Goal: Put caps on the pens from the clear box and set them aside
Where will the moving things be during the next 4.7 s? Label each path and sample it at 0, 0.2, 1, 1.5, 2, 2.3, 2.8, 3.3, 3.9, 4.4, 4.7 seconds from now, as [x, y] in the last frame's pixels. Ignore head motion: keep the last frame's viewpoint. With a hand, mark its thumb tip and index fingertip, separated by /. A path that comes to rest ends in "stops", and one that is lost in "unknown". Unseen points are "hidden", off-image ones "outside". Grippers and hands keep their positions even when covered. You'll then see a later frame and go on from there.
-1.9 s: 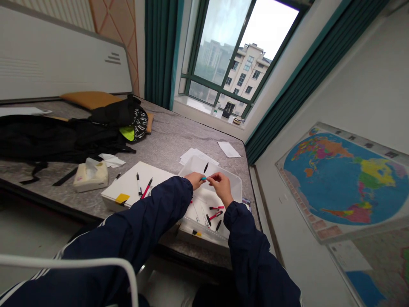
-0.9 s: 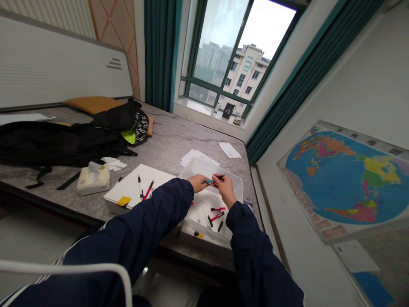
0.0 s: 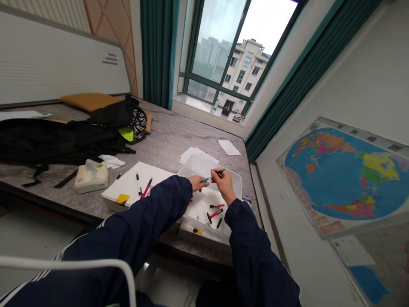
left hand: [210, 184]/[206, 187] [209, 184]/[206, 187] [209, 181]/[204, 186] [210, 179]/[206, 183] [211, 176]/[211, 176] [211, 178]/[209, 180] [211, 173]/[209, 177] [211, 180]/[210, 176] [207, 175]/[209, 177] stops
right hand: [212, 172]/[212, 171] [213, 172]/[211, 168] [212, 172]/[213, 174] [215, 171]/[214, 172] [214, 172]/[214, 177] [212, 172]/[211, 181] [217, 170]/[215, 168] [217, 170]/[218, 176] [218, 170]/[217, 171] [217, 170]/[215, 170] [217, 170]/[216, 173]

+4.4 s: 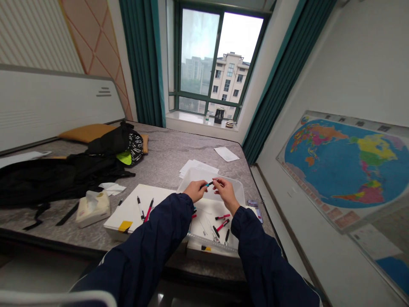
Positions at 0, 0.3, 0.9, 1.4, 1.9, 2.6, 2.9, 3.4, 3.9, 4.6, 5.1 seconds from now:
teal pen with black grip: [209, 183] [209, 184] [209, 182] [209, 187] [211, 193] [209, 199] [200, 182] [204, 185] [202, 183] [199, 186] [200, 187]
left hand: [207, 187]/[209, 190] [207, 188]/[209, 190] [208, 189]/[209, 188] [210, 193]/[210, 194] [206, 189]/[208, 187] [208, 195]/[216, 192] [203, 184]/[206, 183] [205, 189]/[204, 190] [203, 189]/[201, 190] [199, 189]/[202, 188] [199, 192]/[201, 190]
right hand: [215, 181]/[213, 180] [214, 180]/[215, 183] [214, 182]/[212, 179] [212, 183]/[212, 182] [213, 181]/[215, 182] [214, 185]/[212, 188] [201, 219]/[205, 218] [208, 239]/[203, 231] [204, 236]/[203, 232] [213, 185]/[211, 185] [211, 185]/[208, 183]

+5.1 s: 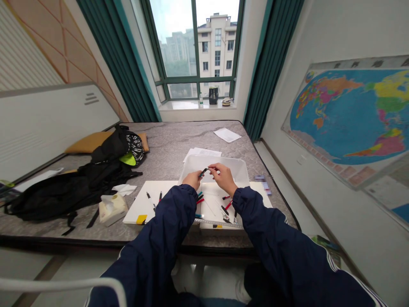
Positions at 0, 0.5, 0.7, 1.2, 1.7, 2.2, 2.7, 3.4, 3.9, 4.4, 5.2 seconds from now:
left hand: [201, 178]/[204, 176] [205, 175]/[208, 172] [206, 176]/[209, 173] [207, 177]/[211, 173] [208, 176]/[211, 174] [208, 175]/[211, 175] [209, 177]/[211, 176] [213, 174]/[206, 181] [204, 165]/[204, 178] [196, 158]/[203, 172] [209, 169]/[208, 168]
right hand: [210, 169]/[207, 168] [213, 169]/[210, 169] [212, 169]/[212, 173] [212, 169]/[212, 175] [212, 168]/[213, 174] [214, 168]/[214, 174] [214, 170]/[214, 176] [213, 167]/[215, 175] [212, 168]/[213, 175] [203, 184]/[203, 186] [212, 177]/[212, 174]

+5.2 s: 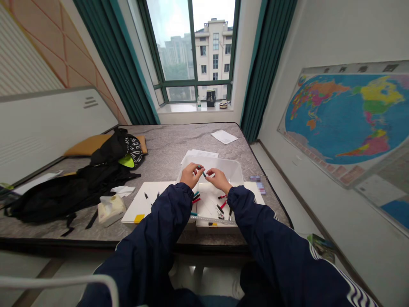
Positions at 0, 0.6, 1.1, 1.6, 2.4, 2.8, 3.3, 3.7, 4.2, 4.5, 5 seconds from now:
teal pen with black grip: [203, 173] [149, 173] [146, 201] [147, 206] [149, 201] [149, 202] [151, 199] stops
left hand: [204, 170]/[203, 169] [149, 177]/[146, 170] [144, 211]/[149, 204] [144, 209]/[144, 198] [153, 211]/[157, 203] [153, 212]/[157, 203] [152, 207]/[156, 198] [194, 172]/[198, 169] [208, 180]/[210, 181] [207, 177]/[209, 177] [206, 177]/[209, 177]
right hand: [207, 178]/[207, 175] [210, 198]/[209, 182] [209, 199]/[209, 184] [209, 198]/[209, 183] [209, 198]/[209, 183] [209, 199]/[209, 183] [207, 202]/[205, 186] [207, 201]/[204, 186] [205, 197]/[205, 186] [197, 200]/[199, 199] [196, 224]/[192, 220]

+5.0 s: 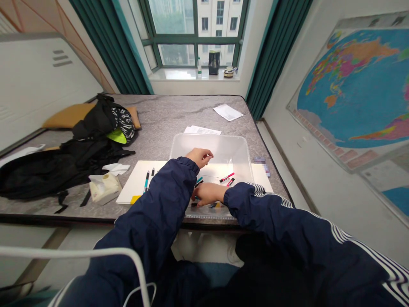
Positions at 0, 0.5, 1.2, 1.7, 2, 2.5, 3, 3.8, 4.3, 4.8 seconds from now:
black pen cap: hidden hidden [199, 175] [206, 157] [206, 151] [207, 146] [203, 142] [208, 157] stops
left hand: [210, 157]/[213, 158] [210, 158]/[212, 158] [208, 154]/[209, 155] [207, 154]/[207, 157] [207, 150]/[207, 148] [208, 148]/[207, 146] [205, 145]/[204, 144] [207, 158]/[208, 153] [207, 158]/[207, 152] [207, 156]/[207, 149]
right hand: [199, 206]/[193, 202] [201, 207]/[198, 202] [204, 178]/[202, 176] [208, 161]/[207, 160] [207, 153]/[208, 152] [209, 150]/[209, 149] [206, 171]/[207, 171] [202, 189]/[201, 185] [204, 187]/[201, 184] [203, 178]/[196, 175]

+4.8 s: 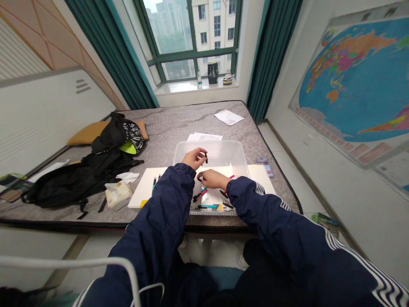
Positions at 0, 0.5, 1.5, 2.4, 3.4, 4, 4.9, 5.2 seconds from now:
red pen with black grip: [200, 194] [200, 194] [199, 181] [202, 179] [213, 189] stops
clear pen with black grip: hidden hidden hidden [227, 205] hidden hidden [211, 158] [210, 157]
left hand: [206, 159]/[206, 153] [206, 160]/[207, 153] [205, 157]/[205, 151] [194, 157]/[199, 159] [198, 161]/[202, 164] [199, 161]/[203, 164] [200, 161]/[206, 156] [200, 160]/[205, 156]
right hand: [204, 181]/[198, 178] [210, 177]/[208, 173] [202, 182]/[198, 180] [202, 176]/[201, 174] [217, 203]/[219, 197] unknown

